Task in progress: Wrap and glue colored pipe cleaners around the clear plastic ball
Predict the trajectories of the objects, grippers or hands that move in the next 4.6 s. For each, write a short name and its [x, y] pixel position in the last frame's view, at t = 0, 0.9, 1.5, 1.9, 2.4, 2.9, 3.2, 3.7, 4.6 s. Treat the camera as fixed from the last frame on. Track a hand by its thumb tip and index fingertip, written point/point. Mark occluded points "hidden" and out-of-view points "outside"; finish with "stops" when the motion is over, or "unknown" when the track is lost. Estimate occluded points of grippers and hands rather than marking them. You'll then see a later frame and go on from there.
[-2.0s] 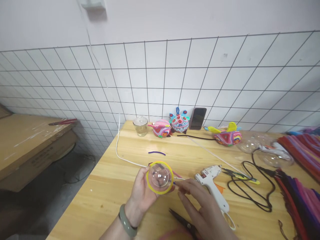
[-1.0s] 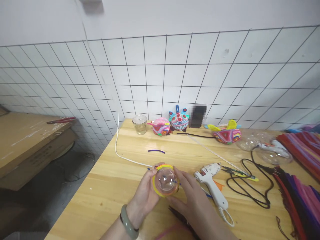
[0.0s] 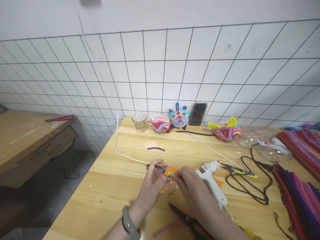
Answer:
clear plastic ball with yellow and orange bands: [167, 179] [159, 170] [165, 177] [166, 178] [163, 175] [163, 175] [168, 181] [171, 182] [174, 185]
left hand: [168, 173]/[163, 162] [152, 161]/[158, 159] [161, 168]/[159, 161] [163, 169]/[160, 161] [158, 165]/[161, 162] [156, 165]/[162, 165] [163, 171]/[164, 164] [175, 186]/[171, 167] [173, 181]/[168, 157]
right hand: [176, 176]/[177, 186] [174, 221]/[164, 228] [175, 193]/[164, 178] [168, 201]/[157, 190] [165, 222]/[169, 235] [181, 199]/[171, 191] [180, 196]/[177, 171] [179, 186]/[177, 170] [182, 174]/[176, 170]

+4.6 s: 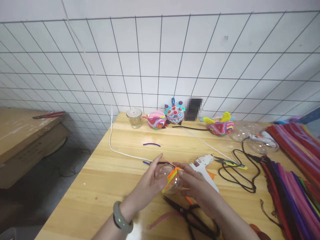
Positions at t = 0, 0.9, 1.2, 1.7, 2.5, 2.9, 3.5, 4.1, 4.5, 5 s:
clear plastic ball with yellow and orange bands: [169, 179] [170, 175] [165, 173] [159, 168] [159, 169] [164, 171] [172, 172] [175, 186] [168, 182] [166, 175]
left hand: [167, 176]/[163, 153] [167, 175]/[167, 159] [156, 161]/[168, 162] [148, 155]/[167, 165] [147, 155]/[167, 164] [152, 159]/[166, 160] [171, 184]/[167, 160] [167, 173]/[171, 163] [168, 177]/[170, 164] [165, 175]/[162, 154]
right hand: [177, 168]/[171, 165] [176, 166]/[166, 173] [174, 167]/[162, 179] [179, 173]/[177, 178] [170, 180]/[168, 166] [174, 183]/[174, 163] [171, 188]/[178, 159] [178, 193]/[179, 170] [179, 188]/[173, 155] [174, 171]/[170, 172]

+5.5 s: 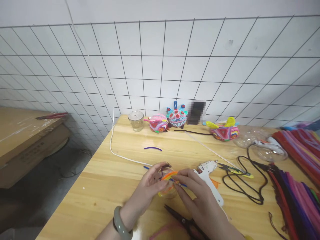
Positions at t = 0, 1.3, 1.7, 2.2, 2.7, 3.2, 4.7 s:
clear plastic ball with yellow and orange bands: [169, 183] [170, 176] [170, 180] [154, 166] [156, 165] [173, 179] [174, 180]
left hand: [168, 180]/[167, 164] [157, 168]/[169, 166] [159, 171]/[166, 165] [147, 161]/[161, 162] [147, 160]/[165, 166] [171, 176]/[179, 175] [166, 173]/[175, 174]
right hand: [176, 185]/[169, 181] [172, 190]/[177, 166] [182, 197]/[183, 167] [220, 191]/[217, 176] [206, 196]/[203, 181] [176, 188]/[179, 166] [182, 188]/[180, 165]

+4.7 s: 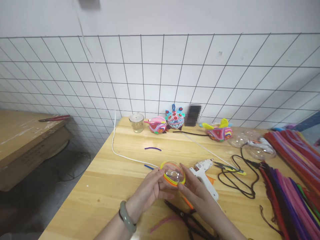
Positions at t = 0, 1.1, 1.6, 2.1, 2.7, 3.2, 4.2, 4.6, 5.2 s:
clear plastic ball with yellow and orange bands: [173, 175] [175, 179] [175, 181] [172, 182] [173, 184] [163, 173] [131, 158] stops
white hot glue gun: [203, 175] [203, 175] [203, 175] [203, 175] [203, 175] [203, 175] [202, 175] [202, 174] [189, 157]
left hand: [165, 169]/[173, 170] [174, 185]/[171, 166] [171, 185]/[172, 166] [169, 181]/[170, 167] [169, 181]/[171, 170] [154, 164]/[158, 158] [122, 152]/[135, 148] stops
right hand: [180, 181]/[178, 163] [181, 186]/[179, 165] [179, 193]/[177, 169] [177, 195]/[179, 169] [177, 195]/[178, 171] [195, 187]/[196, 167] [206, 185]/[208, 185] [205, 182]/[208, 176] [193, 165]/[195, 158]

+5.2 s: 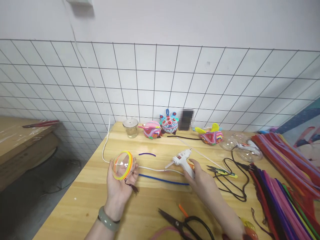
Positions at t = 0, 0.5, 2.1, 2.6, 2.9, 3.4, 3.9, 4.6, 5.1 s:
clear plastic ball with yellow and orange bands: [124, 165] [124, 166] [160, 186] [161, 186] [154, 179] [158, 178] [164, 186] [170, 186] [149, 167]
long blue pipe cleaner: [162, 180] [162, 180] [220, 223] [218, 218] [215, 220] [211, 218] stops
left hand: [117, 160]/[129, 156] [117, 160]/[128, 156] [156, 184]/[158, 169] [157, 183]/[160, 170] [147, 165]/[154, 166] [159, 194]/[161, 167] [169, 203]/[163, 170] [172, 204]/[169, 172] [142, 169]/[146, 155]
right hand: [187, 171]/[190, 162] [179, 169]/[180, 163] [201, 217]/[206, 237] [199, 210]/[200, 226] [195, 213]/[196, 227] [192, 219]/[182, 217] [185, 210]/[178, 184] [167, 202]/[174, 176] [187, 171]/[185, 167]

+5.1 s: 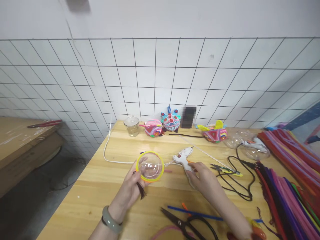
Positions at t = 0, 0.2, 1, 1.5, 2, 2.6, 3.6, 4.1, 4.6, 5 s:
clear plastic ball with yellow and orange bands: [150, 167] [151, 166] [155, 168] [162, 177] [163, 180] [163, 182] [138, 162] [145, 165] [156, 174] [160, 181]
large black scissors: [181, 224] [181, 224] [181, 224] [181, 224] [181, 224] [181, 224] [181, 224] [183, 213] [185, 201] [177, 187]
left hand: [142, 168]/[147, 154] [146, 170]/[147, 156] [157, 178]/[151, 159] [161, 189]/[158, 164] [163, 193]/[165, 168] [165, 192]/[164, 166] [130, 158]/[134, 151] [138, 162]/[141, 153] [151, 171]/[150, 158] [160, 178]/[158, 164]
right hand: [189, 169]/[187, 166] [186, 168]/[188, 165] [187, 169]/[191, 166] [172, 190]/[167, 188] [170, 190]/[169, 194] [172, 187]/[170, 192] [193, 175]/[189, 177] unknown

